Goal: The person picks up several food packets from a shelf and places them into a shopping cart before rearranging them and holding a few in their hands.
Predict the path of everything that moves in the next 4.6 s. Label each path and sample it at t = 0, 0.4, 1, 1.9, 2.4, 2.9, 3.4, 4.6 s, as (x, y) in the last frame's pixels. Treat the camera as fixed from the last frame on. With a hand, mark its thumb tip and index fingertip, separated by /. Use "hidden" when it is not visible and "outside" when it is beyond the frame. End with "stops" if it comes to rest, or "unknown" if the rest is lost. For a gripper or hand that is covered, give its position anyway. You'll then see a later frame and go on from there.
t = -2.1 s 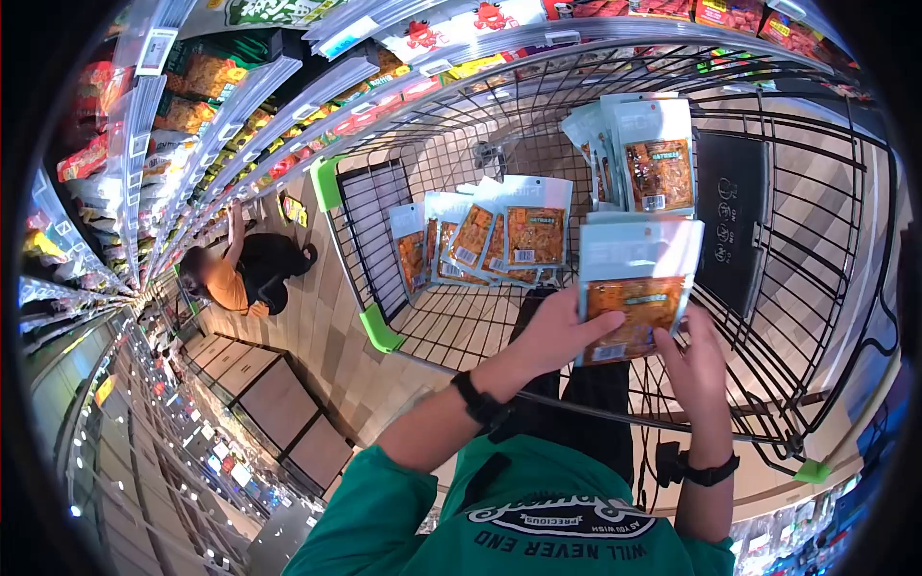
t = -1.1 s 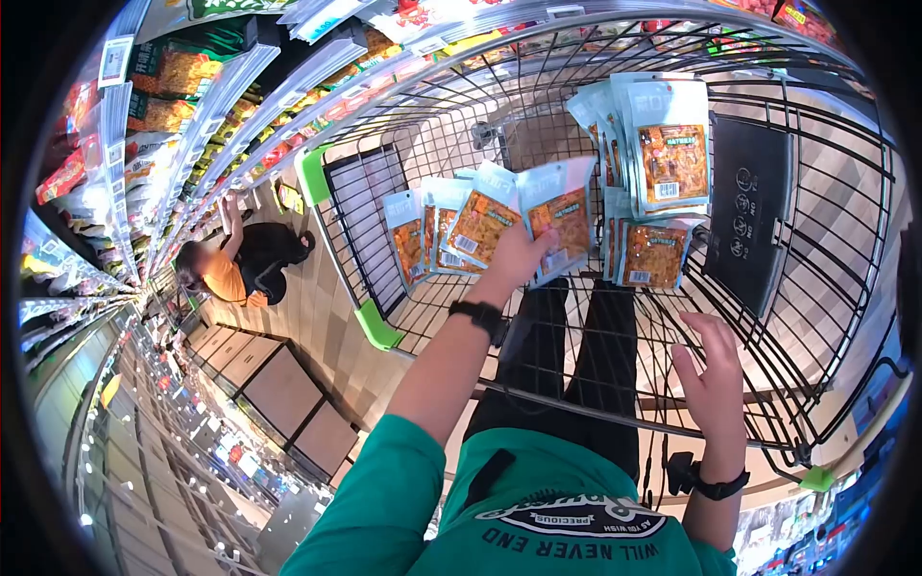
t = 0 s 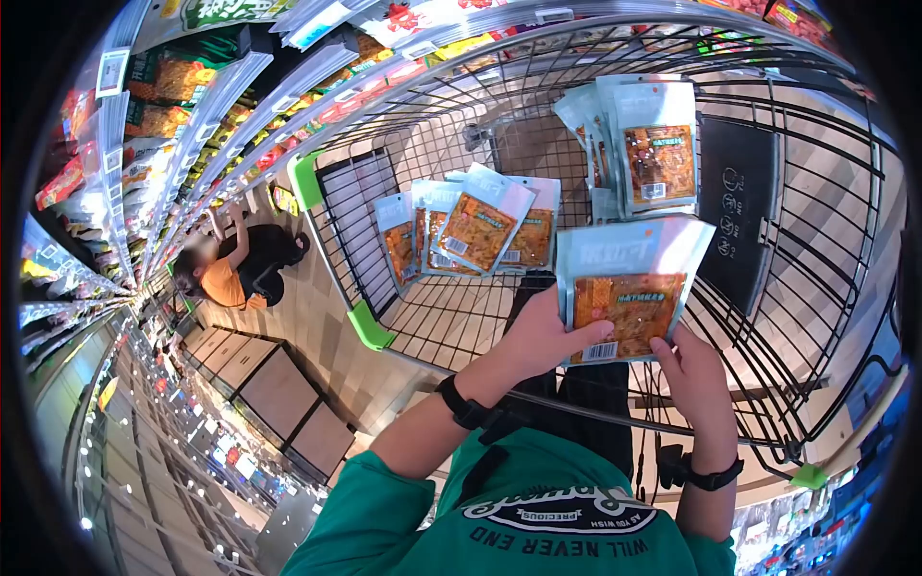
pair of light blue snack packets: (627, 292) (638, 252) (638, 252) (638, 252) (638, 252) (638, 252) (638, 252) hidden
light blue snack packet: (483, 220) (483, 220) (499, 222) (443, 225) (475, 225) (502, 219) (530, 233) (635, 246)
left hand: (605, 324)/(598, 289) (598, 278)/(577, 262) (470, 245)/(447, 223) (475, 240)/(454, 225) (464, 246)/(434, 235) (501, 245)/(473, 238) (522, 262)/(518, 239) (537, 246)/(527, 229)
right hand: (659, 345)/(660, 329) (712, 347)/(724, 318) (665, 364)/(675, 332) (697, 332)/(715, 296) (673, 337)/(686, 305) (651, 336)/(663, 301) (657, 330)/(666, 296) (657, 329)/(667, 297)

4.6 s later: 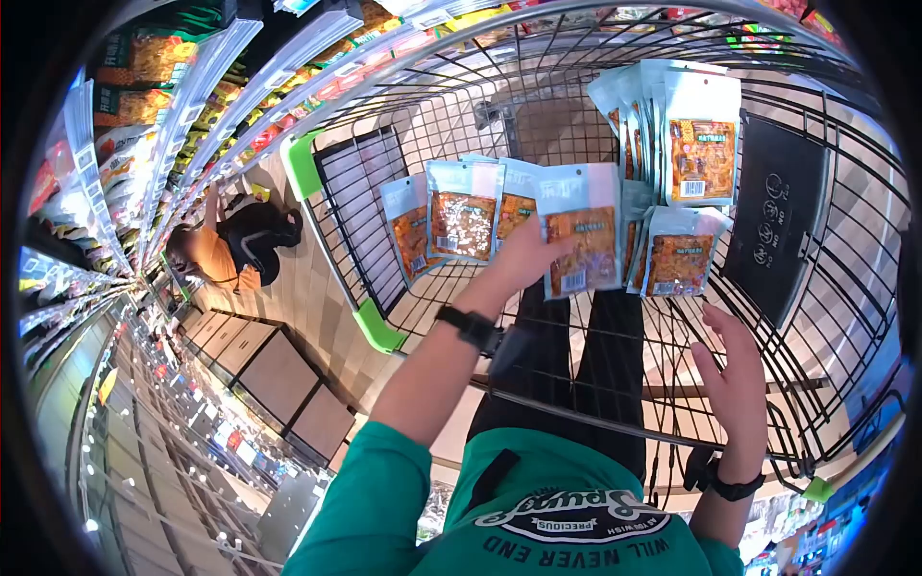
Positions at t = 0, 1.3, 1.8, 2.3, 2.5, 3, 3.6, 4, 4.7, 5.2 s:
light blue snack packet: (579, 232) (684, 255) (684, 255) (684, 255) (684, 255) hidden hidden hidden hidden hidden
light blue snack packet: (464, 212) (466, 198) (520, 206) (541, 205) (556, 218) (695, 262) (686, 255) stops
few light blue snack packets: hidden hidden hidden (490, 199) (490, 199) (490, 199) (488, 206) (508, 212) (499, 210) (514, 213)
left hand: (567, 242)/(555, 222) (501, 216)/(462, 213) (507, 211)/(467, 185) (525, 227)/(496, 208) (543, 246)/(522, 216) (645, 289)/(625, 263) (540, 237)/(525, 229) (506, 225)/(484, 210) (486, 222)/(458, 190) (492, 222)/(476, 196)

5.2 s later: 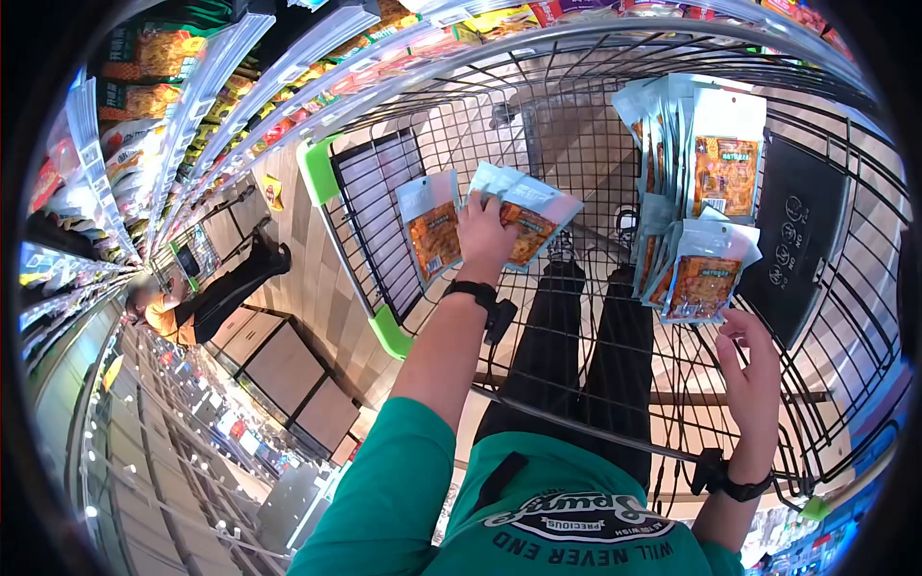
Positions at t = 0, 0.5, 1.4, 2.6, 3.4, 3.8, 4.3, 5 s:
few light blue snack packets: (534, 222) (544, 227) (738, 272) (738, 272) hidden hidden hidden hidden
light blue snack packet: (432, 226) (432, 226) (435, 209) (622, 246) (710, 263) stops
light blue snack packet: (487, 184) (487, 184) (487, 184) (487, 184) (502, 217) (568, 219) (725, 136) (725, 136)
left hand: (510, 228)/(495, 202) (524, 231)/(502, 194) (455, 226)/(442, 216) (579, 276)/(577, 258) (488, 229)/(461, 212) (537, 226)/(529, 219) (664, 180)/(653, 185) (639, 230)/(639, 229)
right hand: (724, 340)/(729, 312) (722, 334)/(728, 306) (773, 341)/(794, 302) (749, 338)/(760, 307) (778, 325)/(786, 299) (765, 323)/(771, 301) (781, 321)/(790, 300) (748, 300)/(770, 268)

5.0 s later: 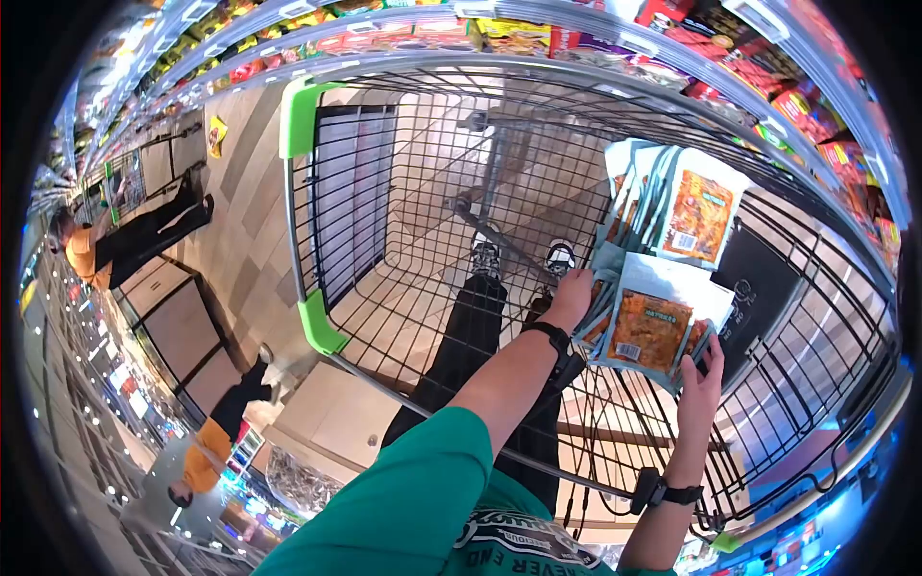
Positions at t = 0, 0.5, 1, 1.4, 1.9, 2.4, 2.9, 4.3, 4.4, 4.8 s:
stack of light blue snack packets: (648, 320) (638, 319) (635, 314) (622, 307) (603, 299) (580, 321) outside outside (241, 561) (196, 513)
left hand: (589, 272)/(586, 270) (612, 282)/(601, 262) (634, 302)/(610, 264) (619, 298)/(606, 280) (607, 286)/(590, 267) (548, 340)/(559, 281) outside (240, 572)/(242, 568) (239, 563)/(240, 557) (179, 502)/(175, 490)
right hand: (686, 358)/(710, 334) (663, 337)/(677, 313) (657, 314)/(655, 310) (665, 320)/(660, 316) (627, 318)/(621, 309) (605, 405)/(662, 331) unknown

